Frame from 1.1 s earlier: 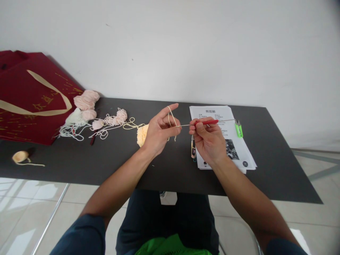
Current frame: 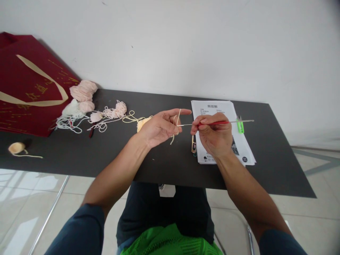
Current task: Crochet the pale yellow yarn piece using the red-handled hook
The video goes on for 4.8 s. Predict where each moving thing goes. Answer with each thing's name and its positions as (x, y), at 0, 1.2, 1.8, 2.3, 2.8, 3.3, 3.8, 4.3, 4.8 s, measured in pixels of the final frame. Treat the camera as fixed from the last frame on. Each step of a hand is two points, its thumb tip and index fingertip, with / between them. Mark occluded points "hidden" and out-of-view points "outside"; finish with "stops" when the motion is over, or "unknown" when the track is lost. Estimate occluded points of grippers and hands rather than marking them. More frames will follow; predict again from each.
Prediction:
red-handled crochet hook: (214, 123) (212, 118) (208, 115) (206, 116) (206, 117) (207, 116) (211, 120) (214, 124) (213, 123)
pale yellow yarn piece: (175, 128) (180, 128) (180, 123) (179, 120) (177, 121) (178, 123) (177, 132) (176, 133) (175, 134)
left hand: (178, 131)/(190, 113) (184, 133)/(191, 113) (186, 127)/(186, 105) (187, 124)/(182, 101) (186, 124)/(180, 97) (185, 128)/(186, 102) (178, 137)/(195, 119) (176, 138)/(196, 120) (176, 140)/(195, 121)
right hand: (199, 126)/(205, 123) (204, 121)/(205, 120) (200, 114)/(199, 116) (200, 114)/(199, 114) (199, 114)/(198, 115) (201, 116)/(201, 116) (201, 124)/(202, 123) (201, 130)/(203, 127) (200, 128)/(202, 127)

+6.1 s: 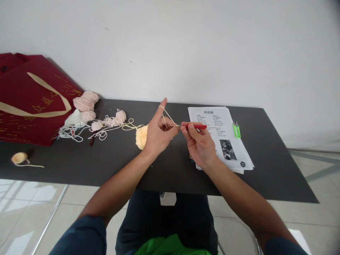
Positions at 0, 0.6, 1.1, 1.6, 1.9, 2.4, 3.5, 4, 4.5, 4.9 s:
red-handled crochet hook: (194, 126) (198, 125) (196, 118) (192, 121) (193, 123) (188, 138) (201, 120) (200, 123) stops
pale yellow yarn piece: (176, 126) (178, 125) (178, 118) (174, 121) (176, 122) (175, 121) (174, 123) (170, 126) (169, 131) (168, 134)
left hand: (183, 128)/(167, 99) (182, 126)/(175, 109) (185, 120)/(174, 96) (179, 122)/(167, 101) (180, 123)/(165, 99) (177, 120)/(165, 104) (178, 123)/(167, 103) (173, 128)/(172, 106) (170, 132)/(176, 116) (169, 134)/(177, 121)
right hand: (189, 123)/(189, 125) (191, 122)/(190, 121) (187, 115)/(186, 115) (188, 119)/(185, 118) (185, 122)/(185, 118) (179, 133)/(176, 125) (194, 119)/(195, 120) (193, 123)/(194, 124) stops

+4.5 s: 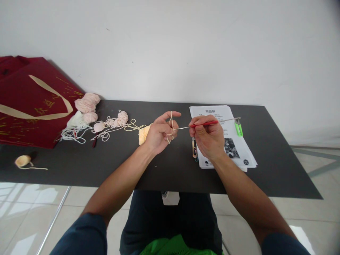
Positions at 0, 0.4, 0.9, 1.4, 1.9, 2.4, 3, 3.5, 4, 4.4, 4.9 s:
red-handled crochet hook: (205, 124) (204, 123) (197, 121) (195, 122) (195, 122) (196, 122) (196, 122) (202, 122) (205, 124) (201, 133) (191, 140)
pale yellow yarn piece: (173, 130) (173, 134) (178, 123) (179, 124) (178, 124) (178, 124) (179, 124) (177, 125) (176, 124) (173, 123) (174, 119)
left hand: (174, 132)/(179, 116) (173, 134)/(181, 120) (184, 127)/(180, 116) (183, 127)/(175, 102) (184, 126)/(180, 111) (183, 128)/(178, 109) (183, 127)/(174, 104) (180, 126)/(172, 106) (177, 125)/(170, 106) (176, 123)/(168, 108) (177, 118)/(168, 108)
right hand: (196, 125)/(198, 125) (198, 124)/(198, 124) (194, 119)/(192, 119) (192, 121)/(190, 120) (192, 120)/(190, 120) (191, 119)/(189, 120) (192, 120)/(190, 121) (197, 120)/(198, 122) (198, 121)/(199, 123) (190, 130)/(190, 129) (183, 135)/(179, 130)

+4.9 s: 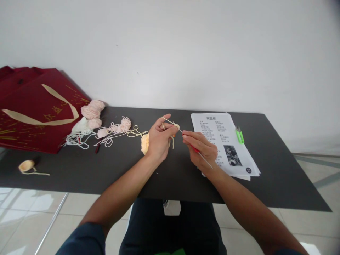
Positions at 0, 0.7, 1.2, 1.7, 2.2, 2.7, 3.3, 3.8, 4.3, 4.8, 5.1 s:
red-handled crochet hook: (193, 147) (206, 134) (212, 131) (206, 128) (200, 128) (200, 130) (197, 141) (196, 138) (202, 130) (207, 130) (207, 131)
pale yellow yarn piece: (177, 127) (179, 131) (180, 134) (181, 132) (178, 129) (179, 129) (179, 127) (177, 127) (177, 129) (178, 130) (177, 133)
left hand: (180, 126)/(171, 115) (183, 132)/(173, 115) (183, 135)/(179, 115) (184, 133)/(182, 121) (183, 131)/(178, 116) (183, 130)/(174, 111) (182, 126)/(171, 112) (179, 126)/(172, 112) (183, 130)/(176, 114) (182, 130)/(176, 115) (180, 135)/(179, 119)
right hand: (185, 142)/(182, 138) (194, 134)/(197, 133) (200, 131)/(203, 130) (200, 127)/(200, 127) (196, 126)/(194, 127) (195, 128)/(194, 127) (188, 140)/(187, 132) (186, 139)/(188, 132) (196, 130)/(196, 127) (199, 130)/(200, 128) (197, 132)/(199, 132)

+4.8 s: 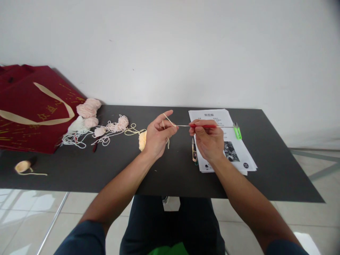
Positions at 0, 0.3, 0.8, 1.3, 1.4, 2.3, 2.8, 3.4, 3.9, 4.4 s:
red-handled crochet hook: (203, 126) (204, 127) (204, 128) (203, 130) (203, 129) (197, 125) (192, 128) (180, 120) (176, 116) (175, 116)
pale yellow yarn piece: (175, 127) (174, 130) (172, 134) (172, 137) (172, 138) (177, 128) (179, 133) (172, 130) (174, 131) (176, 131)
left hand: (179, 127)/(173, 112) (177, 132)/(176, 116) (174, 138)/(181, 124) (173, 140)/(181, 129) (172, 140)/(181, 129) (181, 132)/(179, 125) (184, 138)/(186, 125) (180, 131)/(175, 127) (180, 132)/(175, 127) (181, 136)/(177, 128)
right hand: (196, 127)/(197, 125) (194, 129)/(196, 128) (195, 129)/(197, 129) (194, 131)/(196, 130) (194, 131)/(196, 130) (194, 122)/(191, 123) (189, 124)/(186, 129) (183, 128)/(180, 128) (173, 133)/(171, 134) (179, 136)/(173, 137)

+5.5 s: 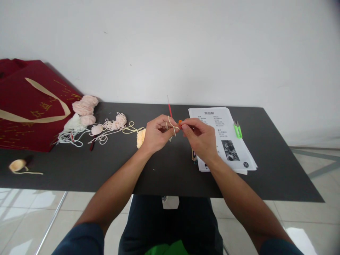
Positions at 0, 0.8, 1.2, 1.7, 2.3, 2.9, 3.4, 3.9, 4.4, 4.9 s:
right hand: (183, 125)/(181, 125) (179, 128)/(181, 124) (177, 130)/(181, 128) (176, 132)/(182, 130) (176, 133)/(183, 130) (177, 133)/(183, 130) (177, 134)/(183, 130) (178, 132)/(183, 129) (178, 131)/(184, 129) (181, 128)/(184, 127)

